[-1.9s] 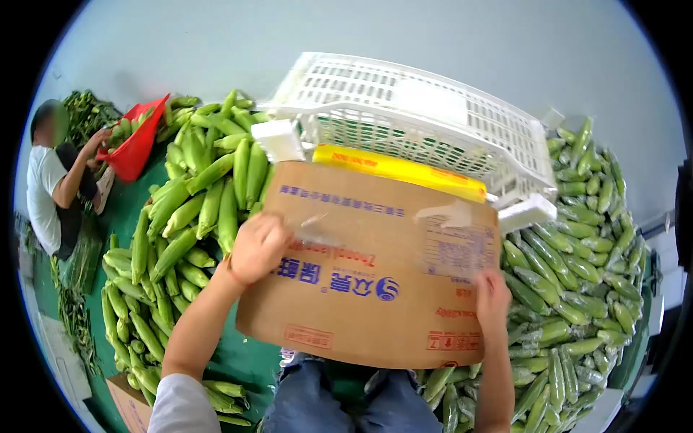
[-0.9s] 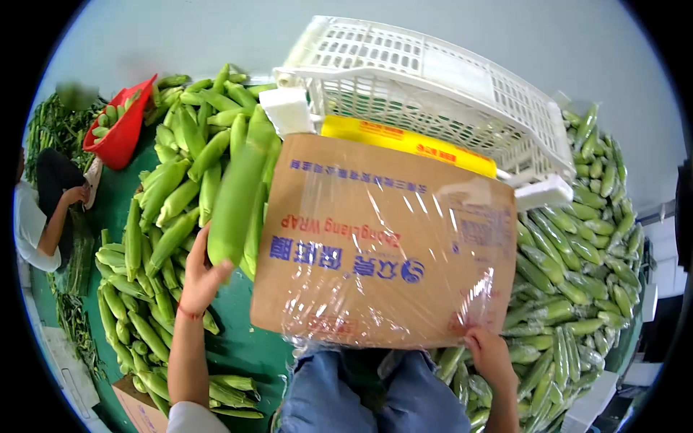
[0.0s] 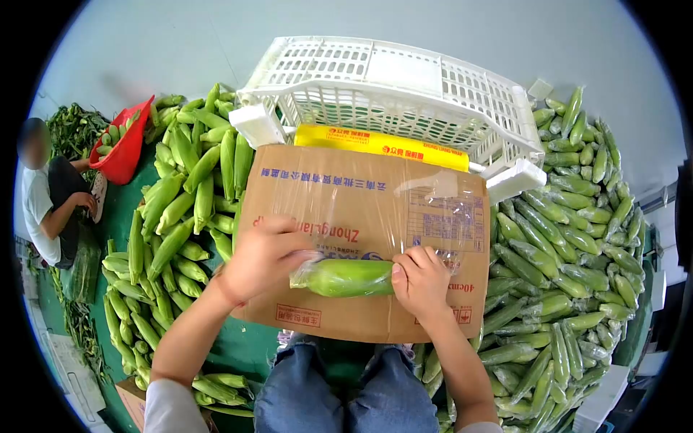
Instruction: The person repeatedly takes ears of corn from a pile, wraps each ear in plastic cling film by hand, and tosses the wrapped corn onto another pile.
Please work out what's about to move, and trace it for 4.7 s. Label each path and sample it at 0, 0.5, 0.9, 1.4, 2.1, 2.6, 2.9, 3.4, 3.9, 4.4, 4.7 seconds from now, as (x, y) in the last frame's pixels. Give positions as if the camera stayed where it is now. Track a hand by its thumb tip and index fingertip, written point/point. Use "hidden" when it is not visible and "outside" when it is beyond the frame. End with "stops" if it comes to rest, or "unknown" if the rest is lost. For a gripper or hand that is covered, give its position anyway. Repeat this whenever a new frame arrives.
green ear of corn: (355, 278) (357, 283) (363, 252) (359, 217) (369, 287) (364, 271) (452, 315) (563, 346) hidden hidden hidden
clear cling film sheet: (368, 222) (371, 219) (373, 205) (381, 187) (383, 177) (383, 177) (383, 177) (383, 177) (383, 177) (378, 174) (360, 222)
left hand: (308, 255)/(311, 248) (356, 284)/(342, 230) (347, 258)/(340, 245) (356, 195)/(354, 155) (370, 246)/(360, 191) (284, 223)/(291, 218) (347, 314)/(349, 283) (414, 341)/(450, 317) (317, 223)/(315, 190) (313, 176)/(311, 172) (263, 286)/(265, 278)
right hand: (391, 265)/(398, 264) (373, 301)/(385, 271) (375, 279)/(375, 238) (363, 237)/(368, 200) (405, 279)/(355, 315) (397, 307)/(402, 265) (526, 262)/(522, 247) (570, 349)/(563, 337) (451, 264)/(460, 246) (431, 206)/(431, 201) (467, 282)/(468, 280)

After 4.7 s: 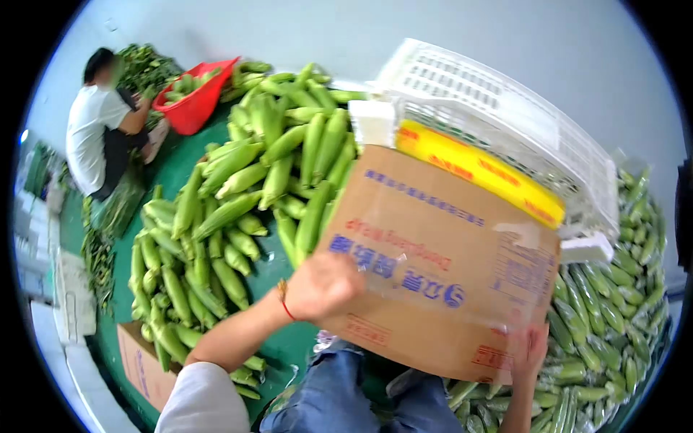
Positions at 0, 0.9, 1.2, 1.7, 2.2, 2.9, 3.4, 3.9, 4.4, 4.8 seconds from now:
green ear of corn: (227, 214) (243, 238) (365, 346) (453, 292) (463, 294) (477, 247) (435, 368) (533, 320) (537, 357) (591, 387)
clear cling film sheet: (444, 249) (432, 270) (439, 272) (447, 255) (454, 232) (466, 212) (481, 237) (464, 200) stops
left hand: (351, 296)/(356, 289) (244, 265)/(233, 261) (307, 332)/(314, 300) (395, 334)/(411, 313) (435, 255)/(426, 251) (452, 215)/(462, 181) (453, 215)/(462, 191) (494, 268)/(493, 189) (404, 306)/(404, 334) (463, 400)/(495, 363)
right hand: (523, 332)/(524, 331) (478, 375)/(477, 378) (475, 373)/(476, 372) (467, 308)/(491, 288) (463, 304)/(485, 290) (455, 268)/(471, 231) (430, 388)/(439, 356) (495, 315)/(460, 348) (554, 368)/(571, 338) (533, 378)/(532, 350)

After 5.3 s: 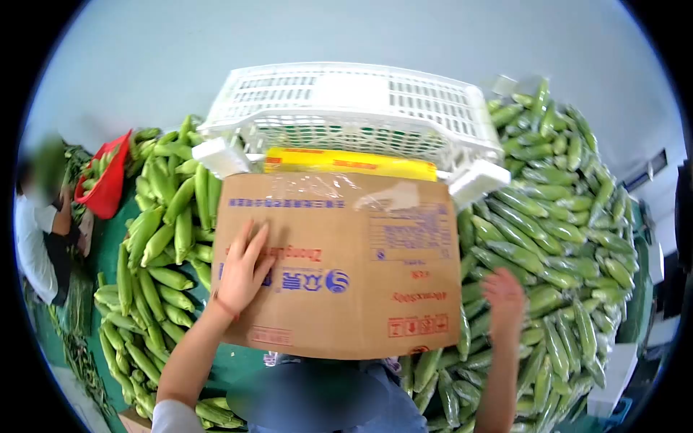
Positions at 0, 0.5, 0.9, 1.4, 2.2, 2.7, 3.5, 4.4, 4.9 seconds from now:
green ear of corn: hidden hidden hidden (159, 347) (314, 288) (325, 327) (324, 376) (369, 313) (463, 312)
clear cling film sheet: (341, 187) (343, 221) (351, 265) (340, 269) (337, 245) (338, 254) (362, 248) (358, 225) (358, 225)
left hand: (269, 263)/(266, 230) (241, 266)/(241, 265) (222, 363)/(220, 357) (159, 358)/(163, 354) (265, 330)/(258, 314) (321, 347)/(307, 306) (316, 254)/(319, 206) (292, 282)/(312, 294) (391, 362)/(419, 340)
right hand: (497, 284)/(498, 268) (432, 266)/(429, 269) (405, 349)/(408, 347) (398, 349)/(400, 348) (333, 297)/(345, 271) (324, 305)/(347, 306) (354, 388)/(352, 358) (417, 303)/(423, 281) (429, 327)/(440, 294)

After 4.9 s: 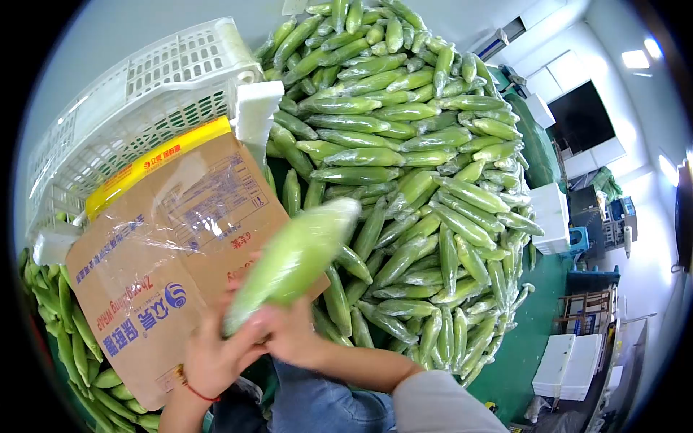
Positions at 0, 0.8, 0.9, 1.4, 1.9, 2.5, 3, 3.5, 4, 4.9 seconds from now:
green ear of corn: (136, 406) (136, 406) (136, 406) (136, 405) outside (171, 333) (164, 329) (165, 328) (163, 326) (159, 296)
clear cling film sheet: (179, 222) (167, 230) (170, 257) (198, 268) (195, 271) (174, 271) (167, 267) (168, 257) (162, 262) (162, 233)
left hand: (260, 350)/(261, 318) (113, 326)/(110, 326) (136, 368)/(131, 364) (139, 399)/(143, 412) outside (184, 357)/(160, 317) (110, 350)/(103, 347) (80, 347)/(76, 342) (143, 381)/(134, 372) (136, 288)/(126, 283)
right hand: (247, 307)/(250, 258) (237, 225)/(240, 222) (268, 259)/(268, 256) (277, 321)/(279, 317) (284, 323)/(282, 322) (195, 312)/(195, 303) (183, 295)/(190, 291) (183, 288)/(192, 287) (183, 282)/(190, 282) (179, 310)/(154, 276)

